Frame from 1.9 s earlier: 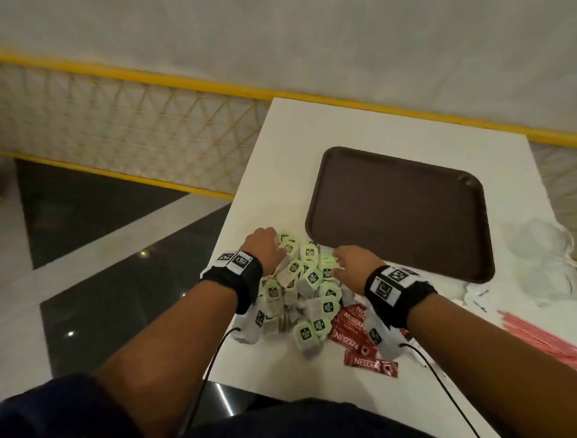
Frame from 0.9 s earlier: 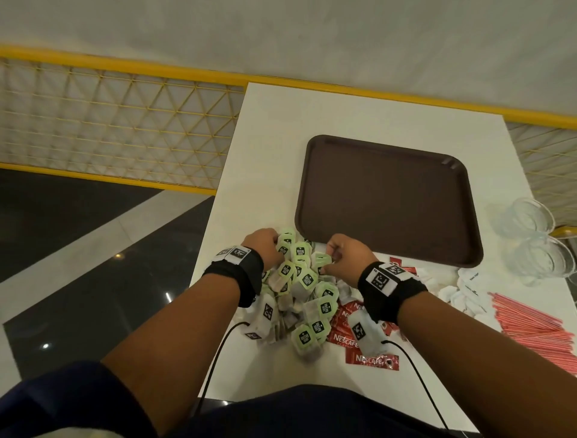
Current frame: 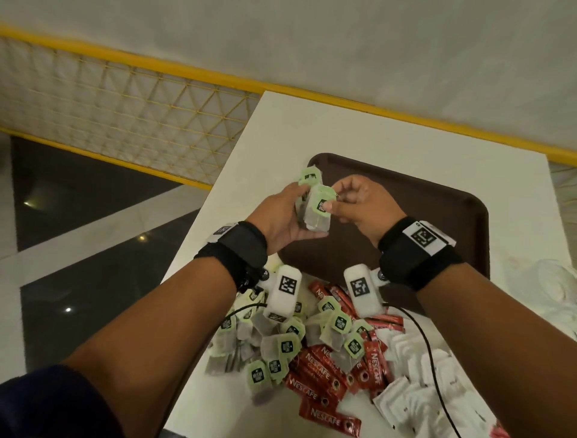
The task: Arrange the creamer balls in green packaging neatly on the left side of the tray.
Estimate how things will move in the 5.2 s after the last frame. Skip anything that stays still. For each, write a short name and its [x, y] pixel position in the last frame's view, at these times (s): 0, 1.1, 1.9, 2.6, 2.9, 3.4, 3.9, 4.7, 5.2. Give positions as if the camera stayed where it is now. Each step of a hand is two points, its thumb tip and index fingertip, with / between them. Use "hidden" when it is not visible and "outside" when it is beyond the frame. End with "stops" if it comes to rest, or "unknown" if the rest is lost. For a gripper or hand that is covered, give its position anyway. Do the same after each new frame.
bunch of green-tagged packets: [308, 183] [293, 157] [302, 154] [298, 157] [300, 154] [295, 161] [298, 155] [304, 167] [293, 165]
green-tagged packet: [319, 207] [329, 165] [329, 157] stops
green-tagged packet: hidden hidden [318, 168] [325, 171] hidden hidden hidden hidden [326, 159]
green-tagged packet: hidden hidden hidden hidden [314, 161] [323, 170] hidden hidden [324, 165]
left hand: [310, 189]/[321, 189] [300, 162]/[299, 153] [312, 157]/[314, 155] [299, 162]/[305, 156] [310, 160]/[313, 155] [292, 163]/[300, 162] [307, 162]/[312, 158] [306, 169]/[314, 170] [292, 164]/[298, 168]
right hand: [323, 206]/[331, 195] [333, 161]/[337, 163] [322, 163]/[324, 162] [331, 157]/[335, 164] [319, 163]/[320, 161] [329, 172]/[329, 174] [316, 164]/[318, 168] [313, 159]/[315, 159] [320, 173]/[323, 173]

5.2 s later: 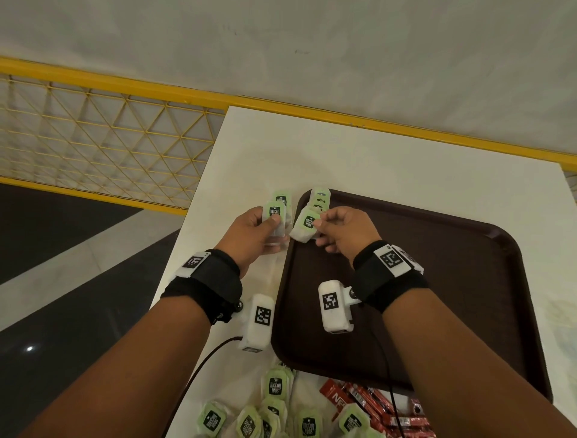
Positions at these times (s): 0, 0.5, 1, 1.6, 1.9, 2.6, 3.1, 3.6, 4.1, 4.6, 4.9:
bunch of green-tagged packets: [278, 214] [282, 217] [283, 228] [295, 233] [307, 235] stops
green-tagged packet: hidden [287, 204] [303, 223] [310, 227] hidden hidden hidden hidden hidden hidden hidden
bunch of green-tagged packets: hidden hidden hidden hidden hidden [276, 400] [258, 427] [265, 429] [284, 367] [295, 293] [281, 270]
green-tagged packet: hidden hidden hidden hidden hidden hidden outside outside [307, 381] [313, 290] [311, 262]
left hand: [277, 215]/[285, 215] [281, 220]/[288, 222] [284, 227]/[286, 226] [286, 230]/[289, 229] [292, 229]/[290, 227] [269, 329]/[269, 332] outside/[261, 396] outside/[256, 423] [291, 370]/[293, 347] [309, 295]/[307, 274] [287, 263]/[288, 258]
right hand: [314, 221]/[318, 220] [317, 218]/[322, 221] [310, 226]/[311, 227] [316, 223]/[315, 230] [313, 236]/[316, 237] [296, 346]/[310, 347] outside/[291, 426] outside [311, 383]/[314, 381] [319, 299]/[324, 289] [317, 268]/[320, 266]

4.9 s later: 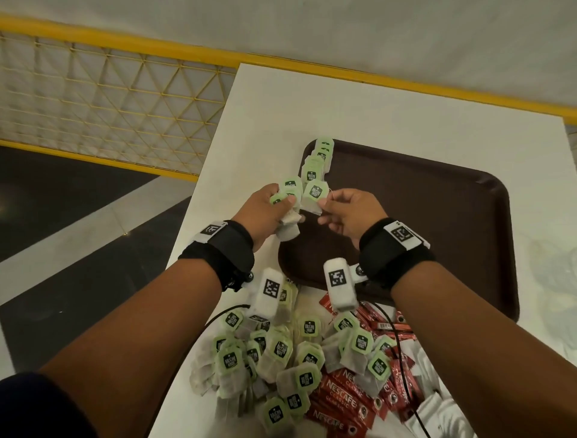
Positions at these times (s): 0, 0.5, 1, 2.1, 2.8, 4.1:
bunch of green-tagged packets: [288, 202] [270, 191] [281, 198] [280, 209] [274, 212] [274, 218]
green-tagged packet: [314, 196] [307, 190] [311, 177] stops
green-tagged packet: hidden hidden hidden [299, 195] [306, 208] [307, 201]
left hand: [293, 198]/[294, 195] [285, 184]/[273, 180] [292, 194]/[284, 190] [298, 205]/[286, 194] [293, 211]/[278, 200] [283, 193]/[279, 195]
right hand: [319, 201]/[322, 201] [309, 192]/[316, 191] [304, 180]/[307, 188] [305, 190]/[306, 191] [309, 195]/[318, 197] [307, 196]/[310, 196]

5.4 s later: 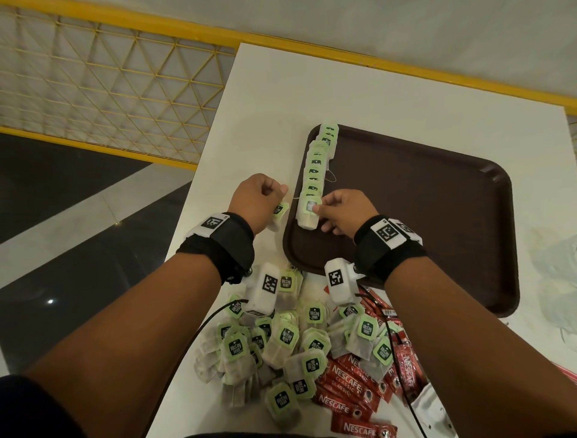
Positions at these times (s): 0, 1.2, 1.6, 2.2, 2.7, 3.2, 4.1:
bunch of green-tagged packets: [279, 213] [308, 214] [308, 219] [307, 226] [307, 226] [307, 226] hidden
green-tagged packet: [308, 212] [311, 197] [311, 197] hidden hidden hidden hidden
bunch of green-tagged packets: hidden hidden [287, 285] [288, 280] [296, 280] [293, 271] [278, 227]
green-tagged packet: hidden hidden hidden hidden hidden [311, 266] [305, 227]
left hand: [283, 184]/[280, 190] [281, 184]/[282, 184] [280, 195]/[281, 195] [294, 281]/[282, 261] [298, 294]/[289, 273] [307, 284]/[295, 269] [282, 221]/[276, 220]
right hand: [313, 206]/[317, 206] [309, 218]/[314, 217] [315, 226]/[320, 221] [315, 310]/[321, 298] [315, 301]/[325, 300] [316, 271]/[317, 274] [310, 223]/[316, 227]

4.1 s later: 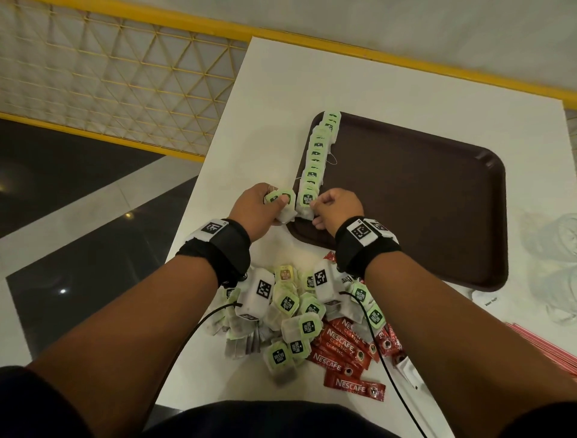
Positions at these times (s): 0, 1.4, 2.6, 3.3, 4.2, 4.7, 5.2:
bunch of green-tagged packets: [281, 203] [298, 201] [305, 215] stops
green-tagged packet: [307, 203] [310, 189] hidden hidden hidden hidden hidden
left hand: [285, 195]/[279, 196] [299, 194]/[293, 188] [311, 204]/[304, 198] [309, 154]/[307, 143] [301, 160]/[302, 154] [310, 143]/[320, 138] [291, 162]/[294, 170]
right hand: [311, 200]/[316, 203] [324, 207]/[322, 207] [308, 219]/[314, 216] [305, 219]/[318, 216] [342, 127]/[332, 137] [343, 90]/[328, 116] [349, 148]/[343, 153]

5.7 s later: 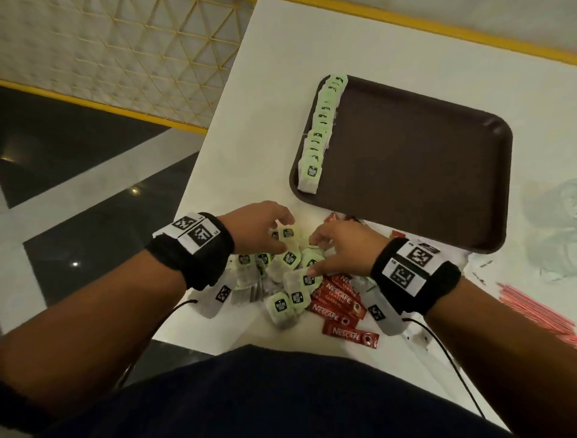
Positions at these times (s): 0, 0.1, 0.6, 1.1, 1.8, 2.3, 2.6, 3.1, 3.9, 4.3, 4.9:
bunch of green-tagged packets: [288, 235] [287, 250] [287, 250] [303, 190] [319, 154] [314, 102] [308, 83] [321, 79] [312, 74] [315, 80] [319, 81]
green-tagged packet: hidden hidden [311, 271] [331, 229] [328, 163] [330, 117] [355, 91] [356, 86] [358, 80] [360, 77] hidden
green-tagged packet: hidden hidden hidden hidden hidden hidden hidden hidden [336, 79] [353, 95] [352, 90]
left hand: [286, 247]/[291, 222] [289, 262]/[294, 230] [291, 258]/[289, 246] [313, 192]/[318, 184] [330, 156]/[333, 133] [327, 107]/[325, 92] [318, 83]/[315, 73] [330, 77]/[330, 74] [329, 71]/[329, 70] [320, 75]/[316, 72] [325, 75]/[323, 74]
right hand: [306, 273]/[311, 245] [306, 282]/[312, 245] [314, 272]/[314, 266] [337, 220]/[336, 215] [327, 139]/[326, 131] [331, 121]/[339, 118] [361, 96]/[363, 93] [358, 88]/[362, 96] [347, 75]/[352, 71] [362, 91]/[365, 86] [352, 65]/[356, 78]

